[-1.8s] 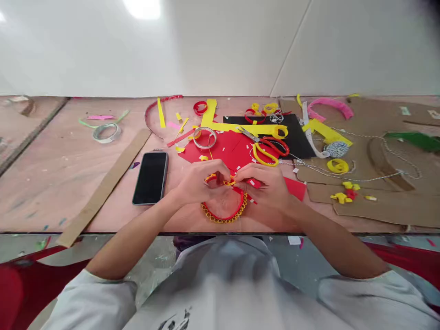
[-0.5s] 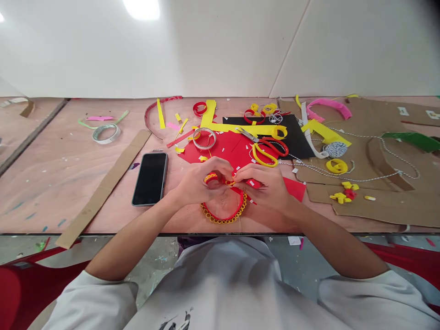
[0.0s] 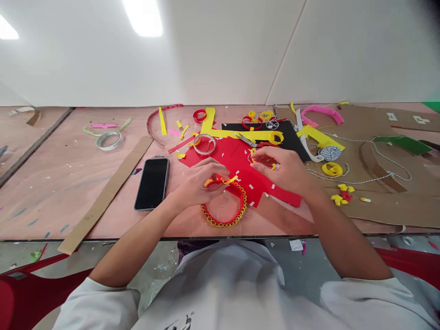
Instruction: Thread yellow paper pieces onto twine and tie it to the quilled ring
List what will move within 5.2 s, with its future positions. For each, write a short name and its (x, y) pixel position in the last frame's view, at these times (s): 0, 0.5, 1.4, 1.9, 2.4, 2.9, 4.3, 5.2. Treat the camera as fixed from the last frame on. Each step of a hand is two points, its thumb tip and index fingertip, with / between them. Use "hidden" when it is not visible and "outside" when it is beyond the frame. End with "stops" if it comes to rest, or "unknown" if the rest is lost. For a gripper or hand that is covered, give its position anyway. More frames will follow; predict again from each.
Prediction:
red and yellow scissors: (258, 149) (259, 152) (273, 153) (308, 144) (307, 167) (270, 190) (281, 157) (282, 158)
small yellow paper strip: (231, 181) (227, 176) (224, 166) (224, 164) (225, 162) (228, 157) hidden (194, 153)
black and white twine: (322, 176) (322, 176) (268, 160) (288, 163) (283, 167) (254, 197) (271, 198) (271, 198)
left hand: (226, 183)/(227, 178) (223, 180)/(224, 176) (217, 175)/(223, 175) (217, 173)/(224, 176) (219, 172)/(226, 174) (225, 172)/(232, 173) (213, 165)/(221, 167) (191, 154)/(195, 151)
right hand: (253, 165)/(251, 161) (258, 161)/(258, 149) (266, 159)/(266, 148) (305, 134)/(283, 135) (297, 163)/(279, 164) (256, 199)/(248, 188) (282, 159)/(283, 147) (258, 167)/(265, 174)

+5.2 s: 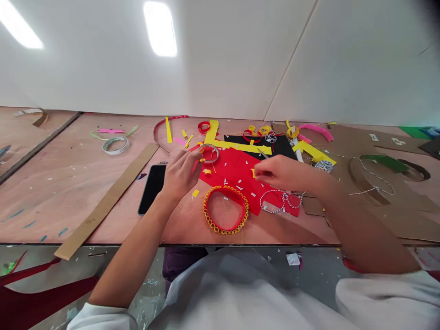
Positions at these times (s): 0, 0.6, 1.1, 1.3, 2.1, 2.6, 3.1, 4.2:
white tape roll: (209, 154) (205, 147) (228, 175) (230, 178) (243, 195) (245, 201) (245, 204) hidden
small yellow paper strip: (202, 160) (182, 165) (219, 181) (224, 189) (224, 188) (232, 194) (234, 197) (239, 187)
left hand: (199, 161)/(203, 158) (196, 161)/(189, 154) (224, 190)/(216, 174) (226, 197)/(222, 179) (228, 190)/(231, 185) (232, 195)/(237, 193) (236, 198)/(238, 197) (242, 194)/(237, 183)
right hand: (260, 176)/(267, 183) (211, 155)/(214, 160) (236, 184)/(231, 180) (235, 178)/(230, 170) (236, 184)/(243, 191) (237, 189)/(246, 194) (232, 196)/(243, 199) (241, 184)/(243, 188)

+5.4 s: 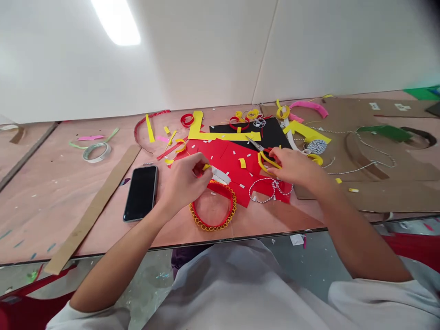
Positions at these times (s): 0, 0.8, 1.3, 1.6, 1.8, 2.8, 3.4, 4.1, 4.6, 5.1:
red and yellow scissors: (269, 159) (268, 154) (299, 150) (281, 221) (253, 222) (238, 199) (235, 199) (232, 201) (239, 188) (267, 150)
white tape roll: (220, 176) (232, 170) (229, 171) (229, 165) (230, 161) (240, 157) (239, 160) (240, 158) (240, 162) (265, 138)
small yellow paper strip: (207, 168) (211, 153) (208, 155) (205, 154) (203, 154) (210, 160) (208, 159) (209, 159) (210, 158) (204, 155)
left hand: (209, 170)/(209, 173) (216, 156)/(214, 158) (212, 159)/(210, 160) (213, 157)/(208, 160) (212, 155)/(206, 160) (220, 157)/(215, 166) (220, 156)/(215, 166) (219, 158)/(215, 166) (219, 155)/(216, 163) (207, 153)/(202, 159)
right hand: (271, 165)/(273, 159) (268, 158)/(265, 150) (289, 148)/(275, 141) (301, 220)/(248, 202) (259, 227)/(231, 211) (232, 194)/(227, 195) (226, 199)/(223, 194) (216, 200)/(223, 193) (225, 186)/(228, 180) (259, 155)/(265, 147)

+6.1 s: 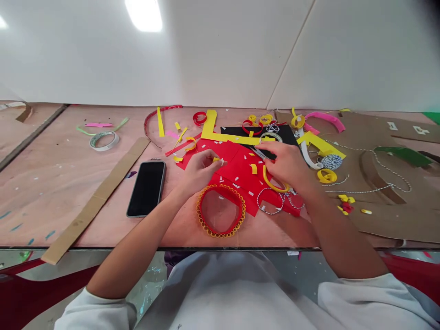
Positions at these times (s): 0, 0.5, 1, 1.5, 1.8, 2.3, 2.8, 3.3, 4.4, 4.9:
red and yellow scissors: (274, 171) (282, 169) stops
small yellow paper strip: (218, 160) (230, 168) (232, 170) (229, 169) (230, 172) (229, 171) (230, 175) (224, 170) (232, 168) (234, 171)
left hand: (227, 160)/(220, 167) (232, 171)/(232, 175) (226, 174)/(227, 177) (229, 172)/(224, 177) (228, 174)/(225, 178) (229, 174)/(225, 179) (229, 180)/(228, 184) (221, 173)/(217, 177) (240, 171)/(234, 180) (242, 173)/(237, 181)
right hand: (266, 157)/(254, 148) (233, 170)/(236, 176) (239, 168)/(244, 176) (234, 173)/(236, 176) (234, 172)/(236, 179) (234, 173)/(233, 179) (234, 180)/(235, 187) (237, 172)/(237, 176) (240, 176)/(240, 179) (240, 177)/(242, 181)

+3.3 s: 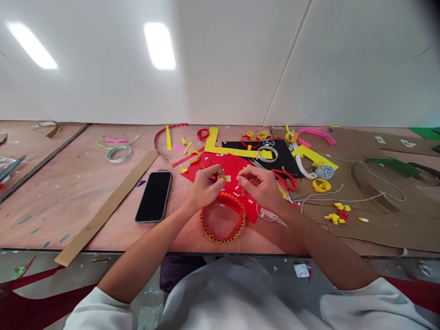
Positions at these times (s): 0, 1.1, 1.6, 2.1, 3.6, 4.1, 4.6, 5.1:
small yellow paper strip: (225, 178) (233, 177) (234, 179) stops
left hand: (223, 181)/(219, 184) (240, 178)/(234, 187) (241, 180)/(237, 188) (241, 181)/(238, 188) stops
right hand: (237, 179)/(237, 184) (240, 184)/(240, 186) (240, 184)/(242, 188) (241, 186)/(243, 189) stops

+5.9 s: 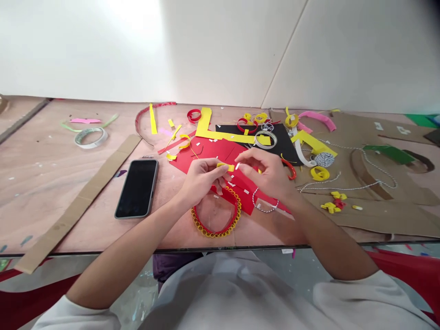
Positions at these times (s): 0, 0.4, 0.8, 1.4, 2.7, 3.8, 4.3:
left hand: (234, 167)/(229, 176) (231, 166)/(226, 177) (233, 166)/(227, 176) (229, 171)/(226, 179) (224, 168)/(227, 167) (226, 172)/(224, 174) (227, 173)/(223, 176)
right hand: (242, 166)/(237, 165) (259, 154)/(252, 157) (241, 171)/(232, 168) (234, 178)/(233, 173) (229, 176)/(229, 168) stops

